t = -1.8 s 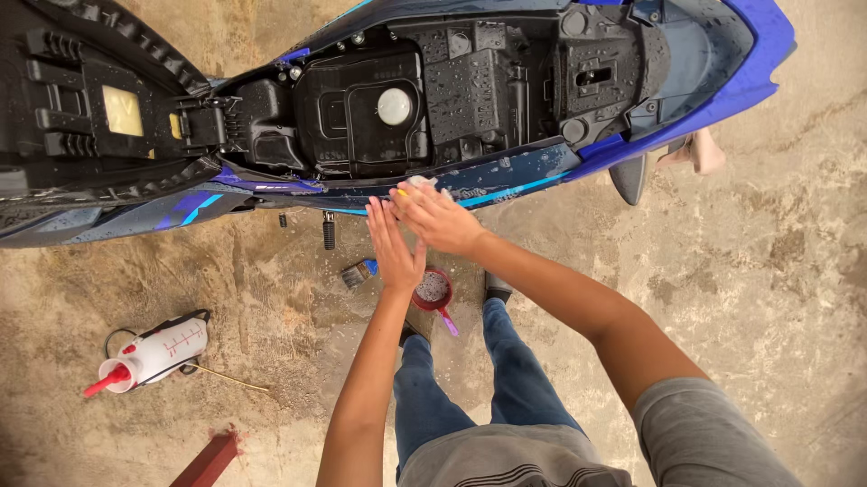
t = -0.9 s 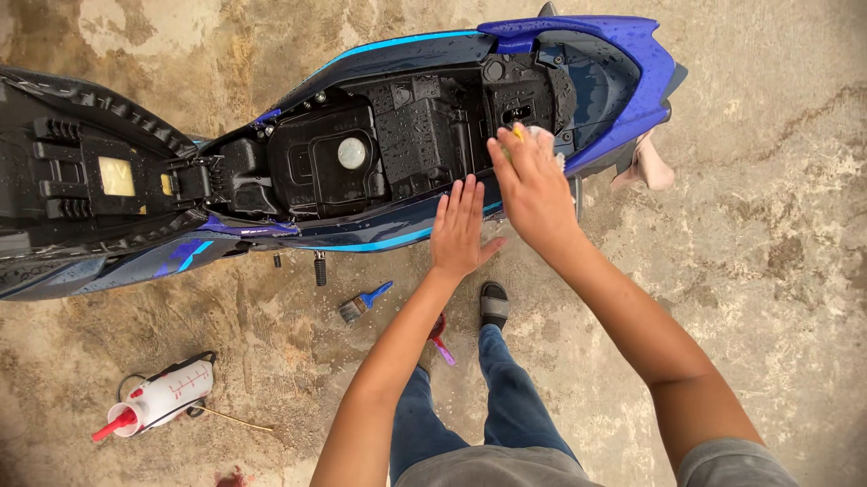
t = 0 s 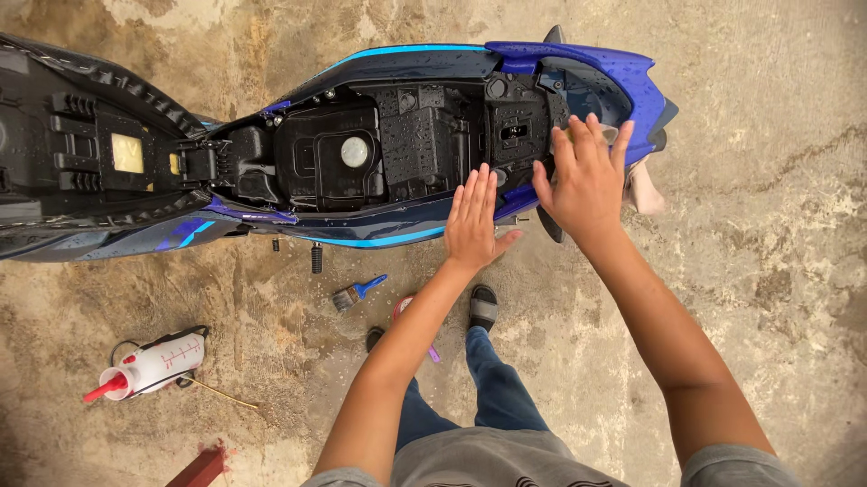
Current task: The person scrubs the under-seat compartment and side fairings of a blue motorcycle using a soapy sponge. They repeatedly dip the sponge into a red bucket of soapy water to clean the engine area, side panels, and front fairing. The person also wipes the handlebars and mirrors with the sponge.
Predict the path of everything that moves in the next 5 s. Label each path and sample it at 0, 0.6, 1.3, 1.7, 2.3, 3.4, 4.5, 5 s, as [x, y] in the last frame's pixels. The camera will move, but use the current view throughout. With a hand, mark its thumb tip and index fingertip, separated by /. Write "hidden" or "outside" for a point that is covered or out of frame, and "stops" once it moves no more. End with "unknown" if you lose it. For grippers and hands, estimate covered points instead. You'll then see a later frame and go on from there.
yellow-green and white soapy sponge cloth: [596, 138] [513, 127] [499, 122] [503, 88] [502, 118] [512, 117] [509, 89] [579, 94]
left hand: [519, 229]/[487, 175] [502, 220]/[478, 176] [497, 175]/[475, 133] [492, 165]/[472, 127] [487, 157]/[471, 141] [524, 188]/[497, 130] [532, 194]/[504, 131] [568, 180]/[545, 111]
right hand: [546, 169]/[564, 138] [506, 160]/[514, 115] [517, 140]/[507, 100] [500, 125]/[485, 93] [488, 158]/[473, 145] [512, 147]/[507, 105] [508, 123]/[509, 105] [574, 133]/[581, 118]

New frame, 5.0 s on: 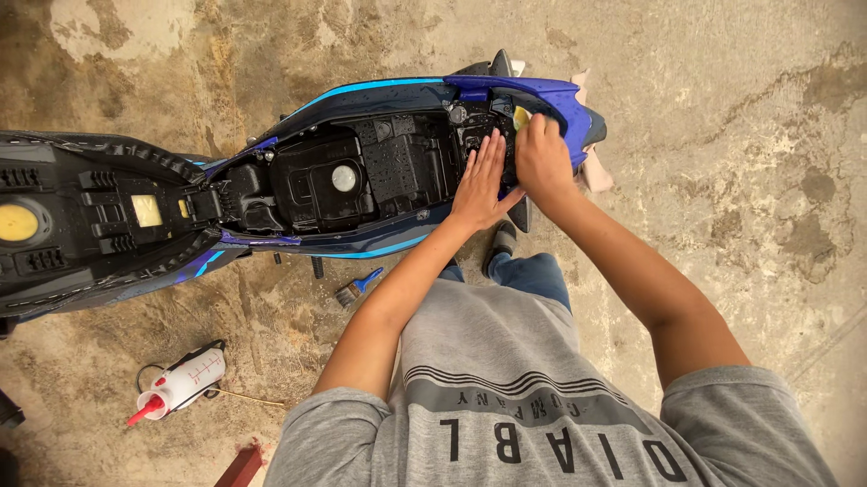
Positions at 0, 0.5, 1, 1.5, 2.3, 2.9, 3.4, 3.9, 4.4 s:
yellow-green and white soapy sponge cloth: [523, 119] [522, 130] [518, 122] [639, 71] [496, 97] [492, 114] [518, 177] [520, 195] [552, 87]
left hand: [523, 190]/[498, 137] [530, 176]/[503, 135] [519, 167]/[506, 132] [526, 159]/[507, 128] [567, 168]/[522, 153] [548, 169]/[506, 165] [548, 184]/[487, 188] [568, 205]/[509, 188] [612, 136]/[560, 128]
right hand: [523, 150]/[527, 138] [524, 158]/[524, 146] [523, 151]/[522, 139] [645, 76]/[633, 56] [502, 133]/[498, 115] [509, 148]/[498, 132] [518, 181]/[492, 182] [547, 202]/[524, 201] [566, 89]/[555, 88]

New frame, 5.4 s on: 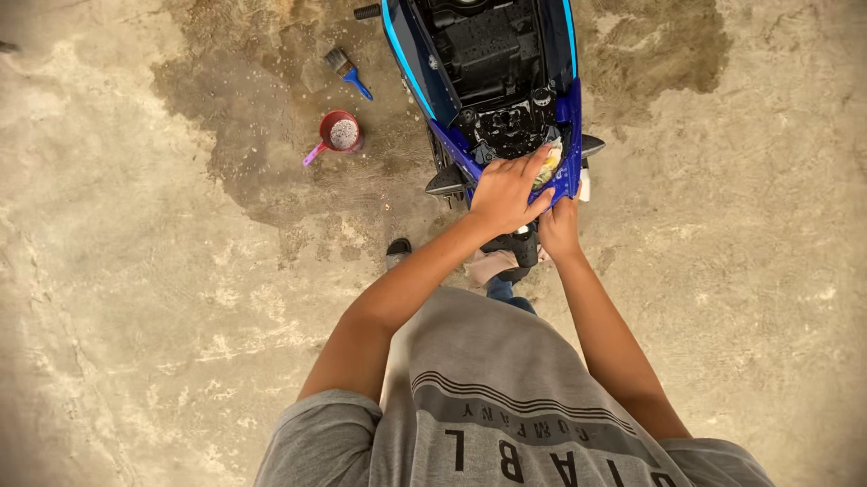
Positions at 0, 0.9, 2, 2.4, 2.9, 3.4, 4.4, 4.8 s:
yellow-green and white soapy sponge cloth: [547, 164] [562, 210] [586, 150] [583, 122] [578, 124] [579, 63] outside outside
left hand: [548, 198]/[541, 152] [562, 195]/[550, 161] [581, 166]/[571, 171] [588, 161]/[572, 171] [595, 153]/[585, 158] [591, 72]/[563, 58] [583, 48]/[554, 33] outside/[559, 14]
right hand: [540, 198]/[549, 173] [546, 219]/[556, 193] [576, 157]/[578, 144] [580, 167]/[570, 156] [582, 137]/[584, 103] [577, 74]/[564, 64] outside [554, 13]/outside

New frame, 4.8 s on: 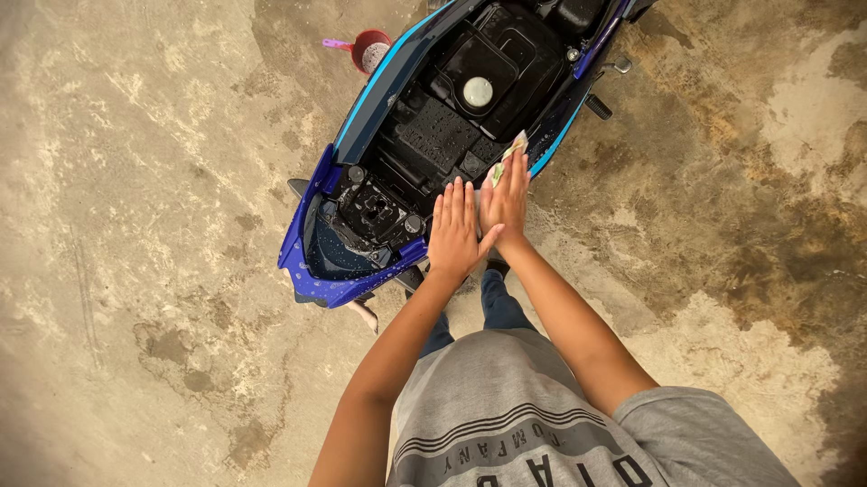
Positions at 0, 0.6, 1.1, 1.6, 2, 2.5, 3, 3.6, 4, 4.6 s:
yellow-green and white soapy sponge cloth: [508, 161] [501, 176] [499, 170] [545, 128] [559, 110] [562, 116] [561, 114] [432, 238] [540, 155] [576, 88]
left hand: [502, 226]/[465, 186] [516, 216]/[475, 177] [520, 219]/[477, 177] [554, 154]/[510, 125] [566, 144]/[517, 117] [565, 154]/[518, 126] [537, 184]/[492, 163] [495, 262]/[445, 261] [521, 215]/[482, 197] [555, 168]/[559, 125]
right hand: [488, 178]/[512, 153] [489, 200]/[499, 167] [492, 211]/[494, 173] [539, 146]/[549, 109] [544, 118]/[562, 83] [553, 118]/[566, 87] [550, 110]/[566, 83] [456, 243]/[430, 239] [545, 173]/[530, 151] [568, 81]/[586, 65]

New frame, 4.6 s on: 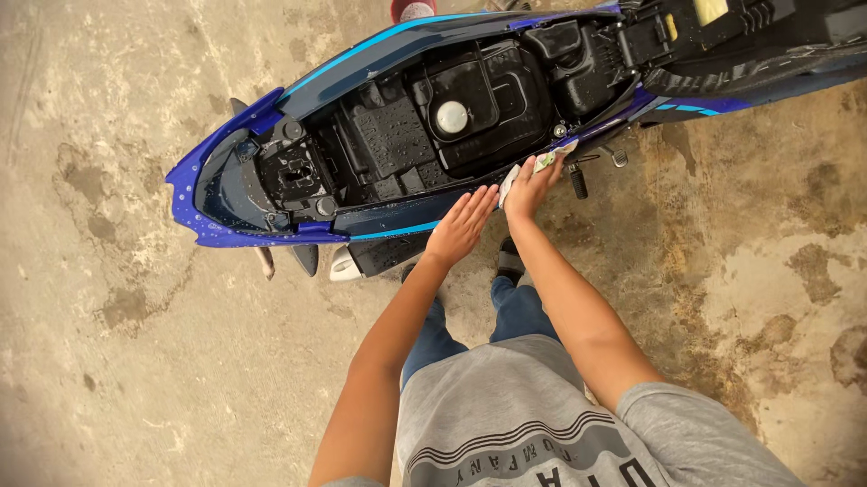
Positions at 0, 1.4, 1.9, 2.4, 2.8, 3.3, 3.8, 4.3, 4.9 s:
yellow-green and white soapy sponge cloth: [538, 166] [155, 209] [185, 171] [143, 208] [127, 233] [132, 185] [99, 237] [129, 228] [206, 232]
left hand: [477, 228]/[496, 193] [191, 275]/[164, 242] [207, 251]/[186, 224] [193, 273]/[172, 220] [193, 275]/[182, 222] [189, 276]/[182, 224] [138, 256]/[141, 233] [163, 233]/[171, 204] [180, 195]/[218, 209]
right hand: [533, 156]/[558, 151] [150, 222]/[150, 201] [161, 151]/[162, 120] [139, 207]/[127, 179] [128, 241]/[117, 207] [138, 203]/[131, 175] [122, 249]/[98, 238] [137, 260]/[125, 241] [155, 272]/[165, 255]

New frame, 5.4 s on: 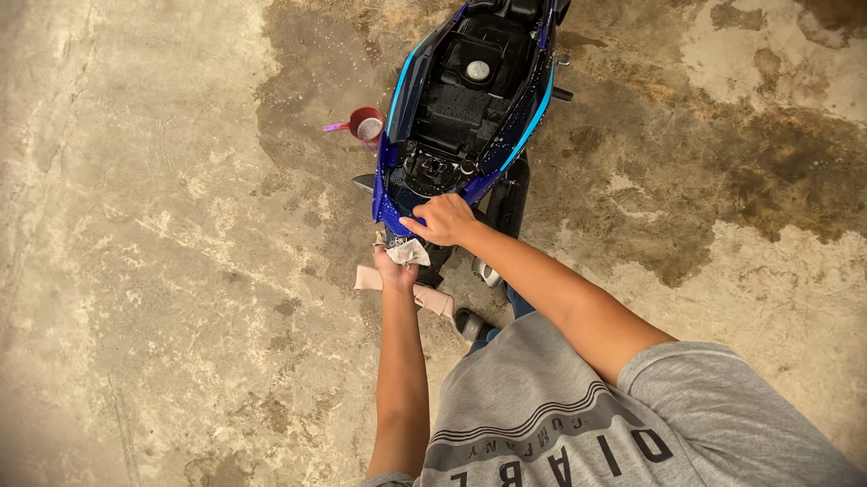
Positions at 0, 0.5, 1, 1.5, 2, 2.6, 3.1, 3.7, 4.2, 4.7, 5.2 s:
yellow-green and white soapy sponge cloth: [406, 252] [399, 260] [388, 252] [389, 191] [380, 158] [320, 262] [294, 242] [342, 155] [337, 170] [327, 158] [341, 154]
left hand: [381, 235]/[394, 223] [369, 251]/[386, 236] [377, 256]/[384, 244] [403, 210]/[393, 191] [394, 174]/[385, 157] [307, 256]/[319, 259] [300, 249]/[304, 237] [325, 166]/[336, 169] [364, 157]/[372, 178] [372, 150]/[379, 183] [357, 135]/[374, 154]
right hand: [405, 221]/[427, 224] [411, 223]/[428, 224] [410, 220]/[428, 220] [410, 217]/[424, 217] [404, 208]/[412, 209] [340, 223]/[356, 202] [279, 278]/[296, 233] [337, 186]/[339, 162] [317, 178]/[321, 170] [326, 171]/[332, 160] [314, 154]/[326, 136]

